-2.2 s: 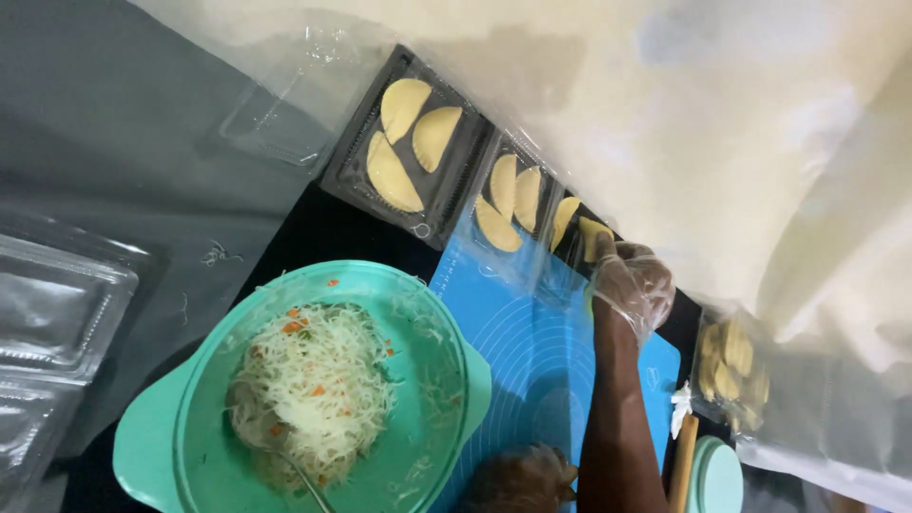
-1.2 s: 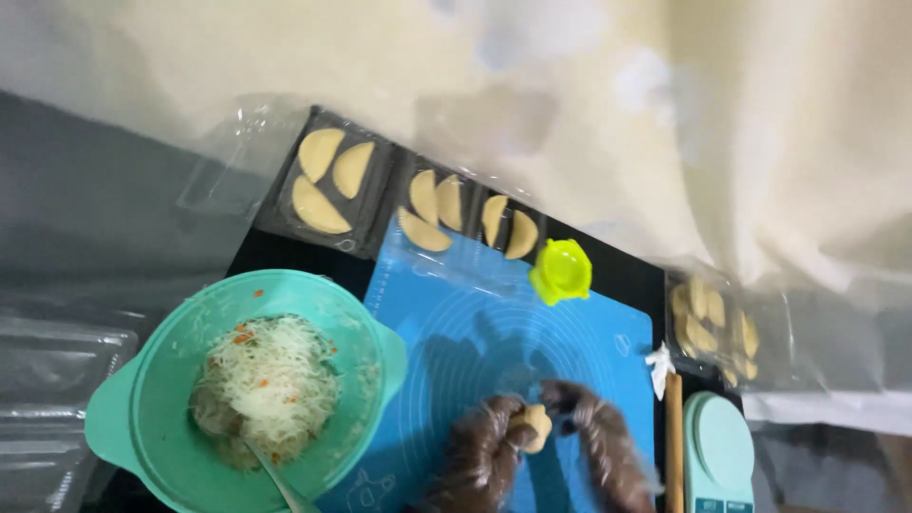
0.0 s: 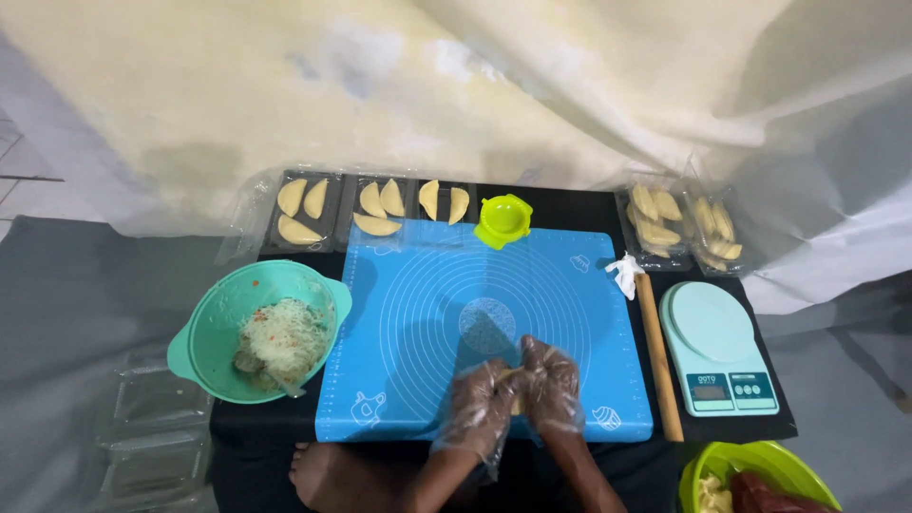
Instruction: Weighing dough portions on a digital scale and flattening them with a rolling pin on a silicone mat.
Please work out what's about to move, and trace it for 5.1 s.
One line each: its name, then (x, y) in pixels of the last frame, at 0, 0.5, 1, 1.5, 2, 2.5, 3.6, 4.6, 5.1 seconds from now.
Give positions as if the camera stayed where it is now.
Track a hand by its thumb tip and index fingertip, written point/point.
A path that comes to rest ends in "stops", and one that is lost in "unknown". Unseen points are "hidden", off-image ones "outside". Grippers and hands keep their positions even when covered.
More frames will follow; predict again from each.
piece of pale dough: (512, 389) (517, 395) (522, 401) (510, 387) (509, 382) (508, 377) (499, 380) (518, 381) (508, 369)
left hand: (522, 371)/(510, 392) (491, 384)/(505, 398) (511, 391)/(517, 392) (525, 384)/(526, 379) (508, 370)/(509, 394) (515, 376)/(513, 369) (494, 379)/(499, 372) (528, 384)/(518, 375) (505, 360)/(514, 372)
right hand: (526, 346)/(517, 367) (512, 342)/(509, 376) (601, 330)/(570, 328) (518, 363)/(527, 366) (525, 360)/(519, 379) (541, 360)/(525, 359) (535, 358)/(523, 360) (557, 353)/(532, 373) (530, 349)/(520, 353)

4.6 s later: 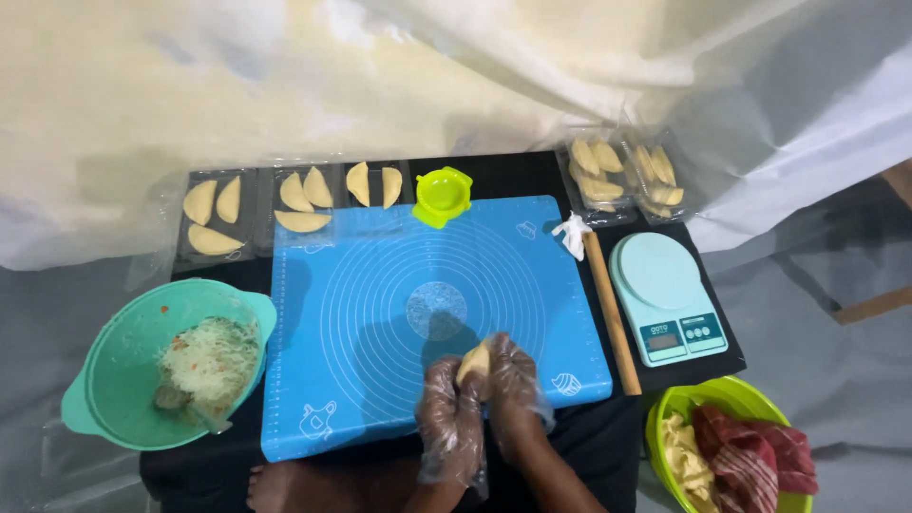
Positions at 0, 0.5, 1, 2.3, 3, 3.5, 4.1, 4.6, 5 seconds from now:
piece of pale dough: (475, 366) (465, 354) (465, 333) (460, 317) stops
wooden rolling pin: (611, 313) (611, 313) (611, 313) (594, 333) (495, 319) (491, 309) (485, 291) (490, 277) (496, 271)
left hand: (478, 373)/(469, 363) (455, 349)/(467, 360) (455, 324)/(459, 337) (431, 311)/(425, 278) (462, 279)/(456, 237) (479, 302)/(454, 242) (472, 325)/(441, 260) stops
right hand: (506, 334)/(485, 357) (483, 332)/(473, 337) (487, 304)/(480, 312) (590, 341)/(594, 362) (465, 297)/(477, 299) (492, 288)/(478, 249) (489, 286)/(475, 231) (464, 265)/(489, 210) (509, 233)/(510, 180)

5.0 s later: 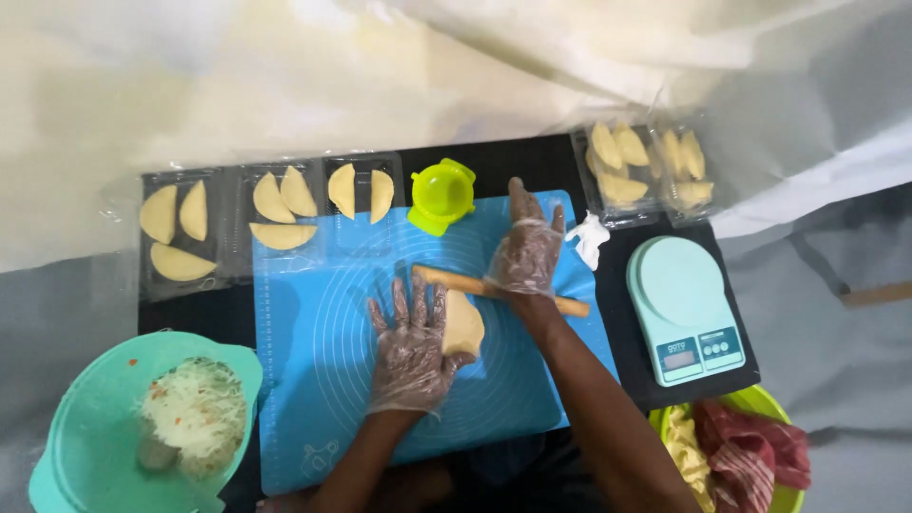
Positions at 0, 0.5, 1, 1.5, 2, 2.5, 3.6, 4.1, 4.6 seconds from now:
wooden rolling pin: (500, 291) (514, 300) (492, 338) (485, 349) (478, 367) (475, 385) (463, 374) (443, 392) (429, 350)
left hand: (476, 351)/(441, 285) (458, 317)/(439, 269) (473, 305)/(462, 256) (468, 309)/(452, 240) (468, 304)/(450, 239) (469, 306)/(450, 239) (467, 451)/(446, 415) unknown
right hand: (514, 244)/(517, 184) (508, 314)/(517, 298) (477, 331)/(483, 300) (484, 368)/(473, 316) (477, 382)/(464, 347) (472, 410)/(456, 372) (466, 404)/(468, 366) (444, 326)/(426, 303) (437, 301)/(376, 272)

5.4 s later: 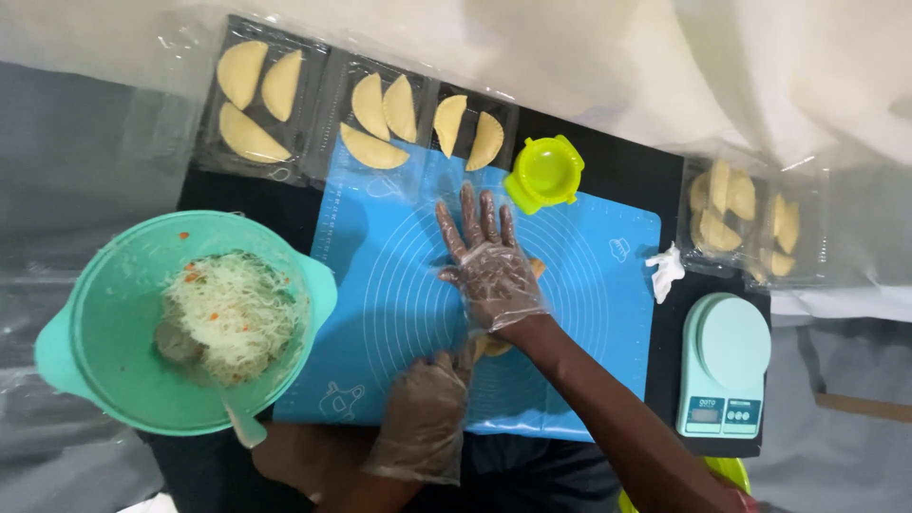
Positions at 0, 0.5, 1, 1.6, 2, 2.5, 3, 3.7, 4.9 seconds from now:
piece of pale dough: (496, 339) (496, 339) (496, 339) (496, 339) (496, 339) (496, 339) (496, 339) (499, 318) (508, 318)
wooden rolling pin: (489, 335) (477, 330) (474, 328) (475, 336) (461, 323) (462, 331) (456, 317) (414, 298) (477, 341)
left hand: (464, 357)/(446, 381) (431, 363)/(462, 325) (456, 365)/(460, 321) (470, 338)/(436, 360) (460, 347)/(423, 336) (443, 333)/(426, 337) (442, 321)/(418, 329) (482, 363)/(493, 321) (477, 344)/(456, 323)
right hand: (439, 273)/(438, 206) (549, 323)/(535, 291) (538, 355)/(509, 328) (451, 297)/(438, 230) (424, 278)/(426, 200) (475, 216)/(519, 157) (437, 273)/(441, 200) (518, 346)/(511, 311) (537, 309)/(535, 282)

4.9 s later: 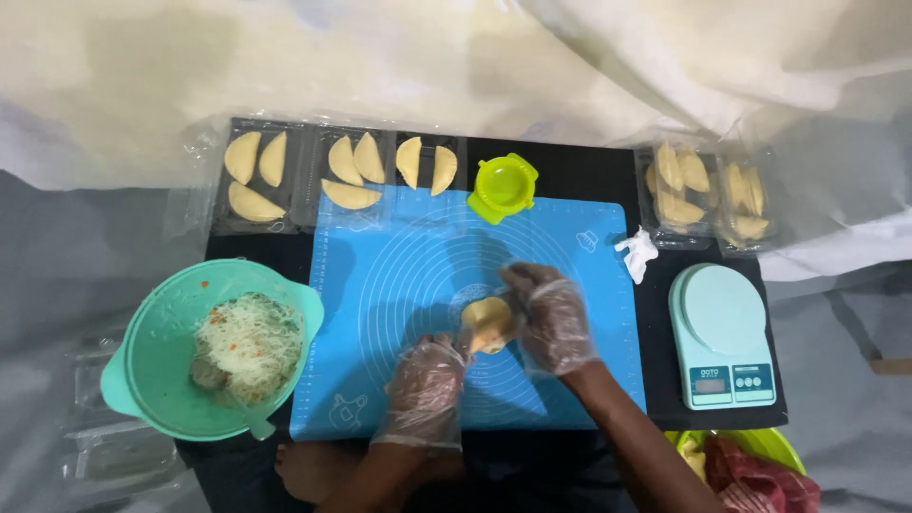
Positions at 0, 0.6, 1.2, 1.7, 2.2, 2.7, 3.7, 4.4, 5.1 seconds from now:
wooden rolling pin: (460, 339) (459, 314) (446, 307) (439, 298) (441, 309) (442, 320) (443, 340) (442, 360) (488, 372)
left hand: (456, 339)/(435, 323) (457, 317)/(453, 279) (475, 330)/(447, 263) (459, 308)/(447, 264) (434, 332)/(455, 284) (447, 332)/(466, 287) (473, 285)/(467, 284) (465, 293)/(464, 285) (459, 333)/(457, 338)
right hand: (503, 299)/(498, 276) (482, 257)/(480, 201) (496, 242)/(485, 182) (501, 213)/(529, 156) (496, 261)/(502, 218) (502, 286)/(505, 251) (520, 336)/(506, 299) (525, 392)/(519, 339) (548, 391)/(539, 370)

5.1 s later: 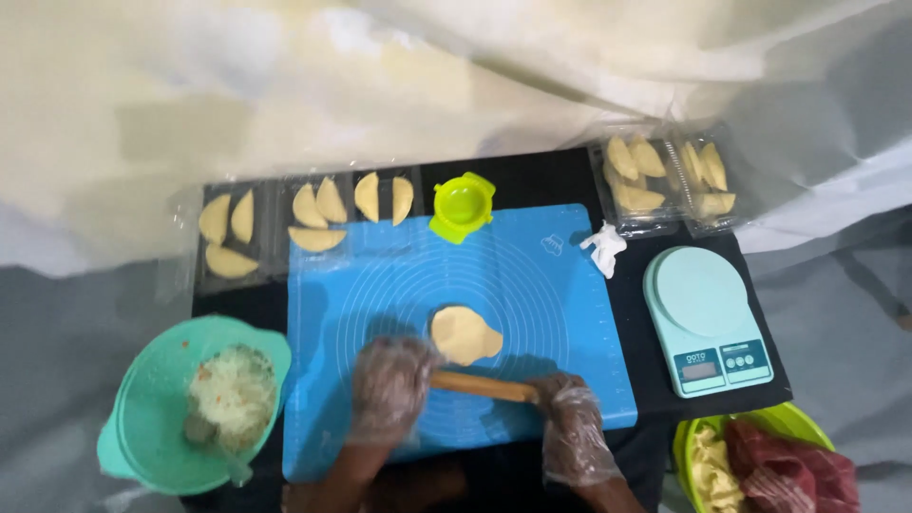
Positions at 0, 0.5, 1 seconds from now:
wooden rolling pin: (477, 385) (492, 358) (482, 349)
left hand: (434, 352)/(436, 357) (449, 304)/(439, 297) (460, 309)/(468, 260)
right hand: (537, 396)/(525, 376) (541, 386)/(533, 367) (491, 369)/(503, 312)

